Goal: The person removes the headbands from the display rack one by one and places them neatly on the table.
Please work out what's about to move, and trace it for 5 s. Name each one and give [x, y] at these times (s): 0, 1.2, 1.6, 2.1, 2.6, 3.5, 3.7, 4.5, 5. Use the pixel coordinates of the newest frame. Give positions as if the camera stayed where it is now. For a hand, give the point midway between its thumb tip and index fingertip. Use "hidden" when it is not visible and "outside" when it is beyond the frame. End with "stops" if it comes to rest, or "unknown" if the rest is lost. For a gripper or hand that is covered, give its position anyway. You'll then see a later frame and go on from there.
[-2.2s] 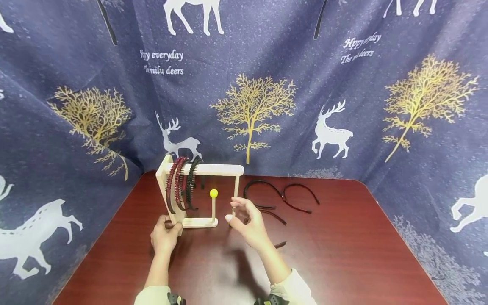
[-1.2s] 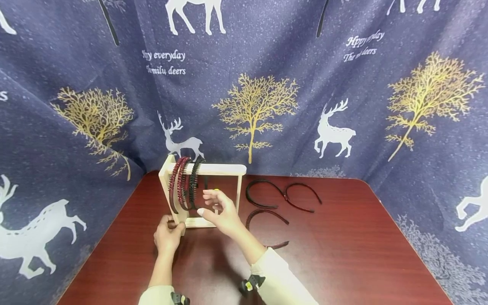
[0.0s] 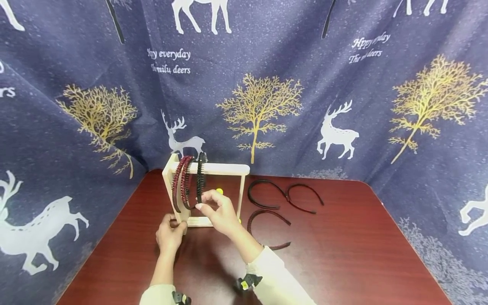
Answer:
black toothed headband: [200, 172] [229, 166] [245, 166] [262, 170] [277, 176] [294, 196] [299, 198] [306, 209] [302, 215]
right hand: [197, 206] [228, 202] [242, 202] [259, 201] [273, 206] [294, 226] [299, 230] [311, 240] [308, 243]

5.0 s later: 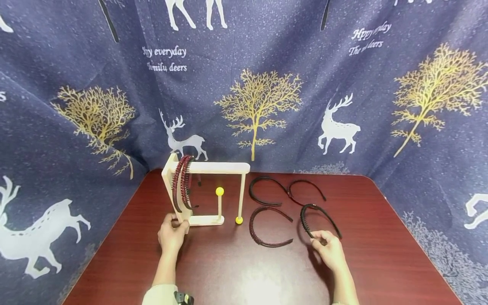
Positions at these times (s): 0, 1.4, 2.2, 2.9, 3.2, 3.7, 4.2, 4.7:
right hand: [311, 240] [302, 224] [272, 210] [246, 208] [235, 208] [217, 208] [203, 204] [189, 204]

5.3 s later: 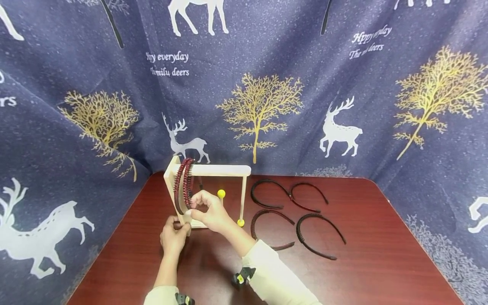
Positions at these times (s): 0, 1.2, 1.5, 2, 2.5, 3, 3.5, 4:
red toothed headband: [186, 176] [205, 174] [211, 174] [229, 173] [259, 169] [285, 171] [311, 176] [325, 184]
right hand: [189, 210] [207, 211] [213, 214] [230, 212] [254, 207] [278, 203] [302, 205] [319, 209]

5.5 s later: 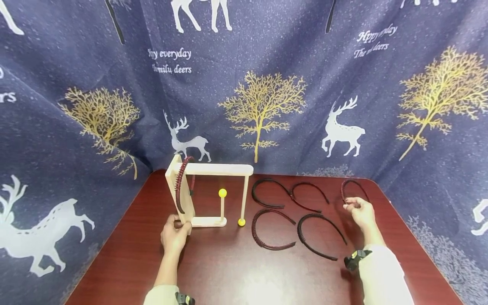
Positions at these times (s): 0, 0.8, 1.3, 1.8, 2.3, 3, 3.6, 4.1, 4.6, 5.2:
red toothed headband: [344, 186] [334, 193] stops
right hand: [347, 204] [338, 210] [339, 209] [339, 200] [332, 203] [307, 208] [279, 204] [260, 204] [244, 203] [224, 202]

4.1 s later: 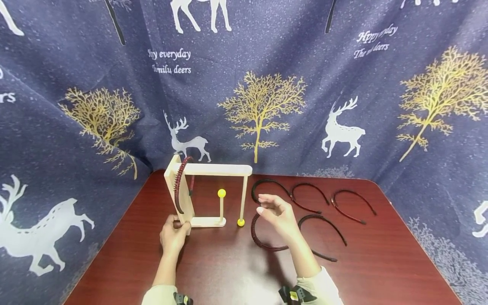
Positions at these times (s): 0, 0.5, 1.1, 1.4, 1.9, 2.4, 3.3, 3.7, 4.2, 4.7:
red toothed headband: [178, 175] [178, 175] [178, 175] [178, 175] [178, 175] [178, 175] [180, 175] [187, 175] [184, 170] [192, 169]
right hand: [259, 204] [242, 203] [223, 202] [214, 199] [200, 192] [187, 192] [177, 198] [185, 195] [185, 194] [194, 195]

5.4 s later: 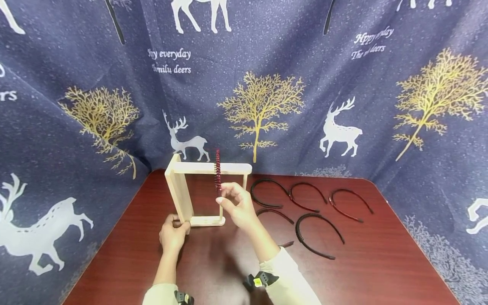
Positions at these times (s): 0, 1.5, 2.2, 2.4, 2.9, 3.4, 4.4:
red toothed headband: [218, 169] [272, 173] [312, 185] [322, 192] [336, 197] [348, 202] [369, 215]
right hand: [218, 195] [265, 199] [304, 210] [315, 214] [332, 220] [346, 227] [368, 239]

